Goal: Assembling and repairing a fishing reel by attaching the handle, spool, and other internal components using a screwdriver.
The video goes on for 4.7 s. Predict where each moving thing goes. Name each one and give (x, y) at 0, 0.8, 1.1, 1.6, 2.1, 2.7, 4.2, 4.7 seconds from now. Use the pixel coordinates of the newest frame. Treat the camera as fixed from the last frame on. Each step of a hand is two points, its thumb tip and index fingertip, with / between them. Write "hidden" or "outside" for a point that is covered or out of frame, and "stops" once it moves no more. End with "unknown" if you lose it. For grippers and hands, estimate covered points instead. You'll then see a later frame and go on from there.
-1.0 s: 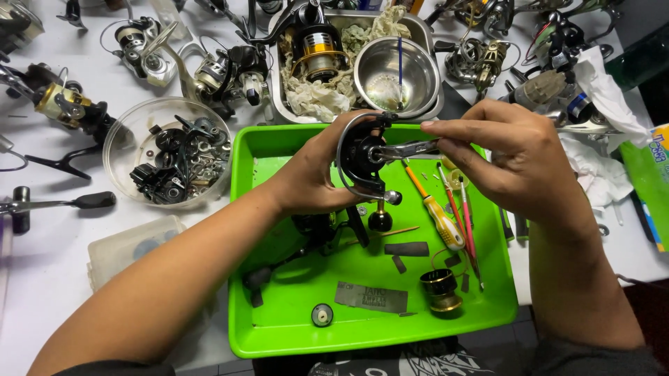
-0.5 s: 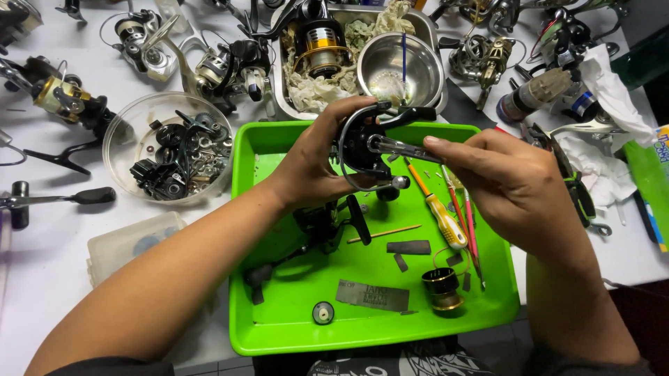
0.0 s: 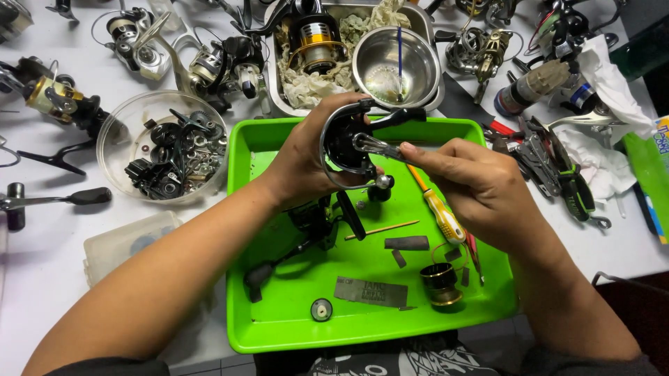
black spinning reel with gold handle: (351, 142) (351, 142) (349, 135) (350, 130) (356, 131) (353, 129) (351, 154) (354, 158)
silver offset ring wrench: (416, 159) (426, 133) (419, 149) (419, 146) (437, 144) (436, 144) (415, 150) (414, 149)
left hand: (376, 180)/(366, 101) (374, 186)/(364, 102) (378, 177)/(359, 94) (380, 175)/(357, 92) (381, 178)/(364, 93) (373, 178)/(353, 100) (373, 188)/(376, 117) (368, 200)/(377, 124)
right hand: (433, 173)/(409, 147) (445, 142)/(418, 119) (428, 164)/(411, 133) (426, 163)/(411, 128) (442, 161)/(433, 135) (441, 165)/(433, 138) (414, 153)/(403, 134) (414, 152)/(403, 134)

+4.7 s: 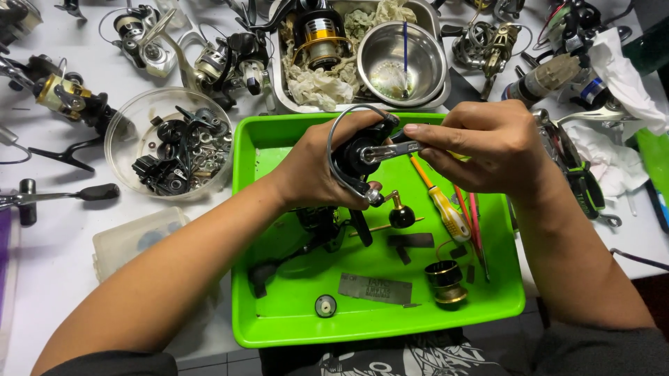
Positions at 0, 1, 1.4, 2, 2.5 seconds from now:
black spinning reel with gold handle: (359, 154) (347, 113) (336, 101) (346, 112) (430, 85)
silver offset ring wrench: (420, 144) (538, 88) (512, 137) hidden hidden
left hand: (373, 196)/(382, 118) (367, 143)/(358, 85) (353, 121)/(337, 78) (323, 108)/(363, 79) (325, 78)/(330, 51)
right hand: (419, 146)/(409, 129) (544, 107)/(544, 82) (513, 146)/(515, 132) (419, 96)/(393, 104) (475, 76)/(462, 101)

